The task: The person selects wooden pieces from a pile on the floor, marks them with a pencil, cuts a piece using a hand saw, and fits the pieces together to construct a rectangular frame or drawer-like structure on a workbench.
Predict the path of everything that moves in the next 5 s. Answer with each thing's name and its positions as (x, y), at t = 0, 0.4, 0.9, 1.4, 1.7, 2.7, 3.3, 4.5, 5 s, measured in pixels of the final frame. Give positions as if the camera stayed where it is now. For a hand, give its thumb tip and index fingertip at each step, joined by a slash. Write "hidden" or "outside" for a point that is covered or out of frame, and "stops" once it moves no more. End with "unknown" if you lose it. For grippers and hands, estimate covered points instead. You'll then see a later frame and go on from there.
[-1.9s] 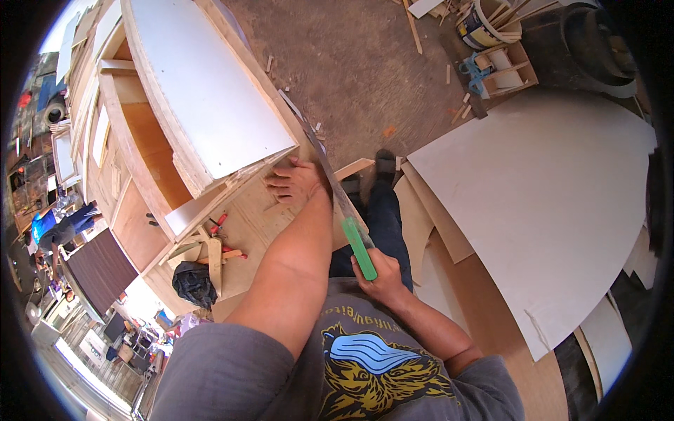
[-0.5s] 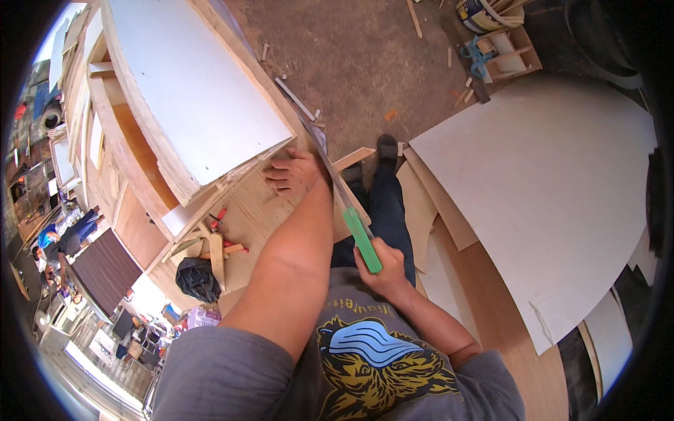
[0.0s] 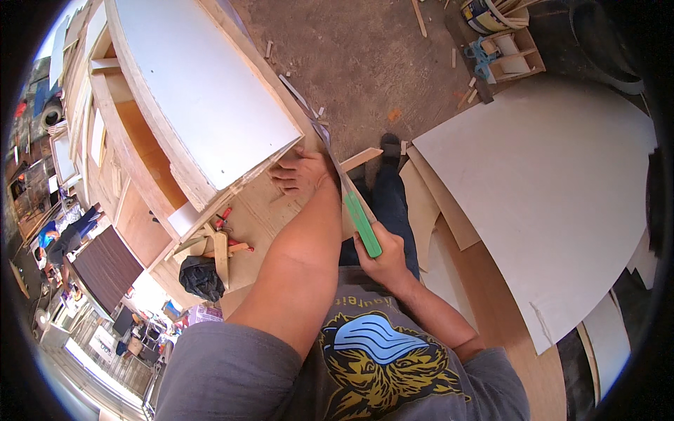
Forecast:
hand saw with green handle: (343, 183) (342, 185) (332, 167) (344, 182) (345, 184) (337, 171) (335, 172) (366, 187) (402, 178)
right hand: (358, 238)/(368, 239) (356, 244)/(367, 241) (349, 231)/(359, 225) (358, 238)/(364, 235) (358, 240)/(367, 236) (354, 230)/(360, 226) (354, 233)/(357, 227) (371, 225)/(383, 227) (403, 222)/(416, 224)

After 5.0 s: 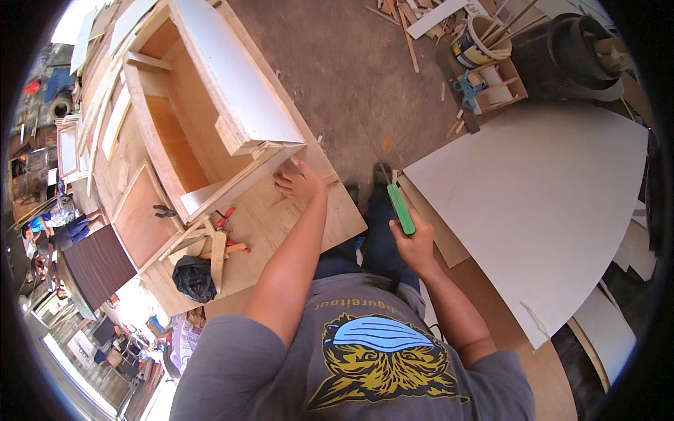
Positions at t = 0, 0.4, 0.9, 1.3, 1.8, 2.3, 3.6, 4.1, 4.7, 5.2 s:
hand saw with green handle: (391, 184) (397, 189) (389, 197) (353, 209) (277, 207) (268, 212) stops
thin wooden strip: (329, 180) (318, 173) (290, 197) (257, 238) (254, 257) (305, 278) (254, 251) (196, 204) (188, 44) (156, 22)
left hand: (301, 157)/(282, 166) (320, 178)/(312, 173) (277, 195)/(301, 201) (248, 236)/(271, 245) (247, 264)/(269, 261) (300, 254)/(306, 262) (253, 249)/(262, 247) (191, 254)/(188, 252) (145, 81)/(141, 91) (143, 43)/(140, 56)
right hand: (392, 221)/(404, 224) (399, 231)/(409, 231) (424, 251)/(433, 252) (420, 234)/(420, 236) (333, 216)/(323, 216) (306, 241)/(290, 235) (251, 254)/(237, 247) (204, 162)/(195, 146) (245, 14)/outside outside

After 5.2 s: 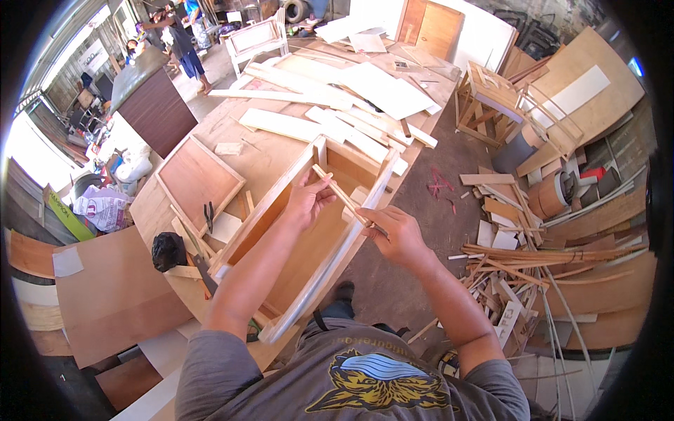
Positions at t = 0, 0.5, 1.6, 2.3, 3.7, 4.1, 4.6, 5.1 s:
thin wooden strip: (341, 195) (360, 152) (342, 152) (341, 152) (341, 154) (339, 154) (339, 154) (347, 133)
left hand: (326, 177)/(319, 167) (340, 143)/(340, 145) (329, 150)/(320, 156) (329, 151)/(323, 155) (327, 150)/(334, 157) (324, 152)/(332, 159) (324, 152)/(331, 160) (331, 139)/(339, 154)
right hand: (364, 234)/(360, 213) (388, 167)/(380, 152) (371, 156)/(360, 148) (369, 156)/(358, 150) (365, 152)/(356, 151) (362, 150)/(354, 149) (364, 150)/(353, 148) (364, 121)/(355, 116)

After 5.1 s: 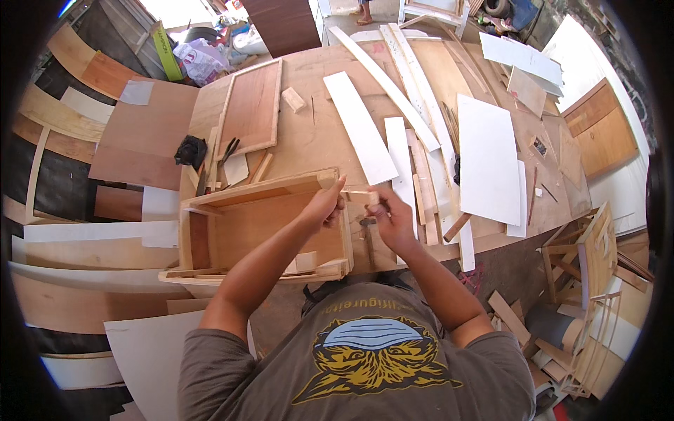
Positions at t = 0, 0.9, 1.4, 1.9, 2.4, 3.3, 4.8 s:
hand saw with green handle: (198, 186) (198, 186) (198, 186) (198, 186) (198, 186) (174, 232) (181, 292)
thin wooden strip: (356, 195) (263, 244) (192, 311) (182, 286) (185, 264) (190, 228) (223, 269)
left hand: (346, 183)/(342, 203) (261, 261)/(262, 245) (191, 320)/(197, 312) (179, 291)/(185, 288) (182, 246)/(188, 247) (187, 227)/(192, 226) (223, 270)/(228, 265)
right hand: (371, 204)/(369, 189) (326, 220)/(325, 217) (204, 311)/(204, 304) (202, 297)/(200, 283) (202, 278)/(205, 263) (192, 265)/(193, 264) (180, 280)/(182, 284)

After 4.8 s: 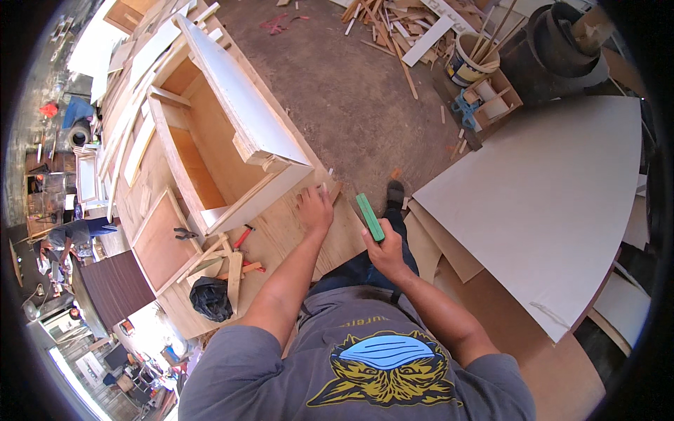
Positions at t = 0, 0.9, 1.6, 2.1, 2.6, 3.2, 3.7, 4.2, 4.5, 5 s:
hand saw with green handle: (359, 197) (339, 198) (342, 204) (345, 206) (342, 191) (338, 187) (343, 189) (346, 205) (344, 201) (337, 186)
right hand: (364, 230)/(373, 226) (344, 245)/(352, 241) (347, 245)/(355, 243) (352, 244)/(360, 245) (350, 228)/(357, 228) (347, 222)/(354, 223) (348, 222)/(356, 224) (351, 229)/(359, 232) (350, 231)/(357, 232) (346, 222)/(350, 219)

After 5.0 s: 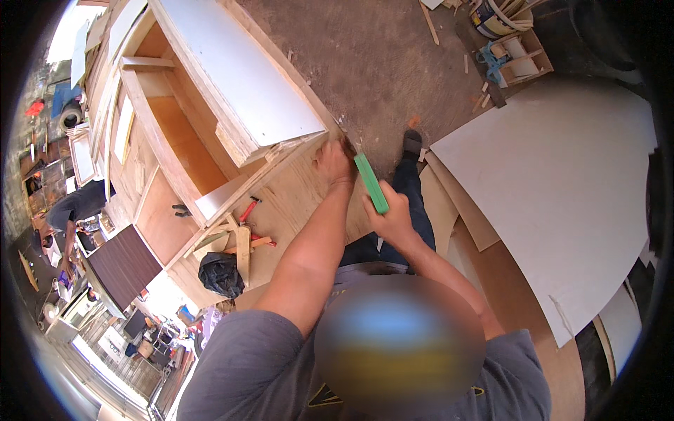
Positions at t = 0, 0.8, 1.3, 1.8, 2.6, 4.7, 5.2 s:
hand saw with green handle: (359, 157) (389, 183) (407, 193) (388, 226) (195, 271) (200, 279) (200, 279)
thin wooden strip: (353, 146) (351, 146) (347, 153) (317, 171) (287, 250) (254, 268) (263, 263)
red-handled snips: (247, 212) (247, 212) (247, 212) (247, 212) (247, 212) (278, 244) (244, 249)
left hand: (345, 141)/(341, 146) (342, 138)/(338, 147) (350, 157)/(340, 155) (312, 173)/(323, 177) (254, 244)/(261, 240) (254, 260)/(263, 263) (257, 253)/(271, 250)
right hand: (369, 200)/(374, 196) (390, 217)/(401, 217) (406, 207)/(417, 208) (449, 248)/(456, 248) (303, 224)/(296, 222) (284, 226)/(282, 223) (263, 235)/(250, 219)

